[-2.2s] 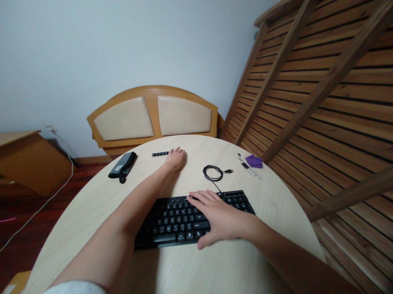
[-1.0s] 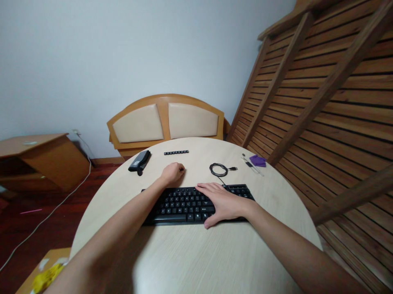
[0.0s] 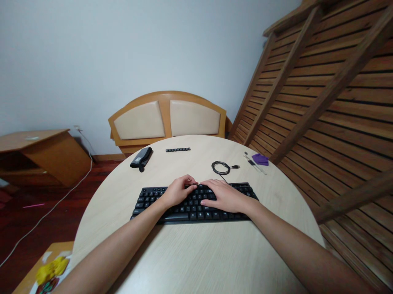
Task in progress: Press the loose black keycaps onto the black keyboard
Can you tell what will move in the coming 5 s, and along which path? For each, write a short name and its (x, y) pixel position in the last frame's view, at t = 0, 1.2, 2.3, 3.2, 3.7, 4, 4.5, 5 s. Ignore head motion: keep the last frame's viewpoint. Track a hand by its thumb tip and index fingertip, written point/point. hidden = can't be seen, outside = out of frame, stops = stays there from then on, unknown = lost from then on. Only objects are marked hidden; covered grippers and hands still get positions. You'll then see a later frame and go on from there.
black keycap: (189, 149) (189, 149) (189, 149) (189, 149) (191, 149) (192, 149) (190, 163) (195, 180)
black keyboard: (195, 203) (195, 203) (195, 203) (203, 200) (206, 199) stops
left hand: (197, 186)/(196, 184) (197, 187)/(196, 185) (197, 187)/(197, 187) (190, 163)/(190, 162) (188, 153)/(191, 148) (189, 154)/(193, 151) (188, 165)/(191, 165) (194, 181)/(196, 179)
right hand: (201, 203)/(199, 186) (201, 203)/(199, 186) (201, 203)/(197, 189) (210, 201)/(205, 186) stops

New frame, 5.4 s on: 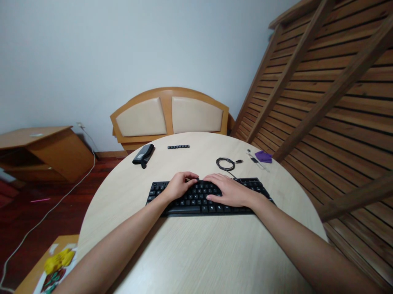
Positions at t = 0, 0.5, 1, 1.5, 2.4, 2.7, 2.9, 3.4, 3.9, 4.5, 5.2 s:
black keycap: (189, 146) (189, 146) (189, 146) (189, 146) (189, 146) (189, 146) (189, 146) (189, 146) (189, 146) (190, 148) (204, 170)
black keyboard: (208, 197) (208, 197) (208, 197) (208, 197) (208, 197) (208, 197) (208, 197) (219, 192) (222, 192) stops
left hand: (197, 181)/(199, 179) (198, 182)/(201, 180) (197, 182)/(199, 180) (198, 182)/(199, 183) (198, 182)/(199, 181) (198, 181)/(199, 180) (196, 179)/(197, 178) (191, 183)/(190, 180) (190, 183)/(191, 180) (189, 183)/(190, 179) (192, 182)/(189, 182)
right hand: (208, 197)/(202, 183) (208, 197)/(201, 181) (208, 197)/(200, 182) (207, 197)/(199, 182) (207, 197)/(199, 183) (206, 197)/(199, 183) (207, 197)/(199, 183) (218, 190)/(211, 178) (197, 160)/(195, 153) (190, 151)/(190, 147) (205, 170)/(204, 170)

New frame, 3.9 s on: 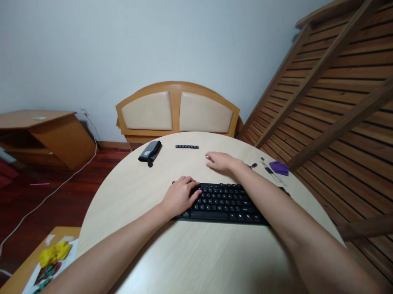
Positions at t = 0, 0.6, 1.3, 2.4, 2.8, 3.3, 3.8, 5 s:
black keycap: (197, 147) (200, 149) (217, 177) (216, 183) stops
right hand: (207, 164)/(205, 156) (199, 153)/(199, 149) (218, 177)/(215, 177) (216, 186)/(215, 184) stops

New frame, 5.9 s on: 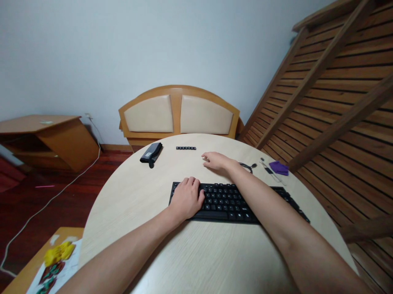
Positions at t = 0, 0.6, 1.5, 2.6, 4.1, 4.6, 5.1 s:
black keycap: (195, 149) (195, 149) (212, 180) (211, 184) stops
right hand: (204, 164)/(201, 157) (196, 153)/(195, 149) (212, 183)/(212, 182) (213, 187)/(210, 183) (213, 186)/(211, 185) (213, 186)/(212, 185) (219, 184)/(212, 185)

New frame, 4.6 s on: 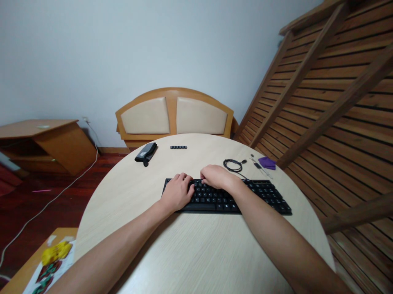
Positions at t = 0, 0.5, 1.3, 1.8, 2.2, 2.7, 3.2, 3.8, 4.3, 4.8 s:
black keycap: (185, 147) (185, 147) (185, 147) (186, 152) (187, 156) (187, 162) (195, 176) (198, 179) stops
left hand: (194, 184)/(193, 182) (193, 184)/(193, 183) (185, 162)/(184, 162) (183, 152)/(188, 145) (184, 153)/(189, 149) (184, 163)/(187, 164) (194, 178)/(196, 176) (197, 181)/(199, 179) (197, 181)/(200, 180) (196, 182)/(201, 182)

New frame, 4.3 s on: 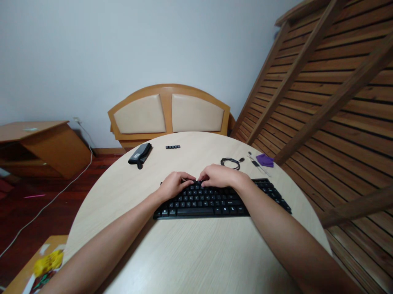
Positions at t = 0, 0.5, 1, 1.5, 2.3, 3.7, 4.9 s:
black keycap: (179, 146) (179, 146) (179, 146) (179, 146) (179, 146) (179, 146) (182, 166)
left hand: (193, 182)/(197, 181) (192, 184)/(198, 184) (192, 183)/(195, 183) (193, 183)/(195, 182) (193, 183)/(193, 184) (179, 158)/(182, 152) (181, 169)/(182, 167)
right hand: (203, 186)/(198, 183) (205, 187)/(199, 183) (205, 189)/(198, 185) (201, 182)/(195, 181) (195, 183)/(195, 182) (201, 183)/(197, 185) (199, 183)/(195, 184)

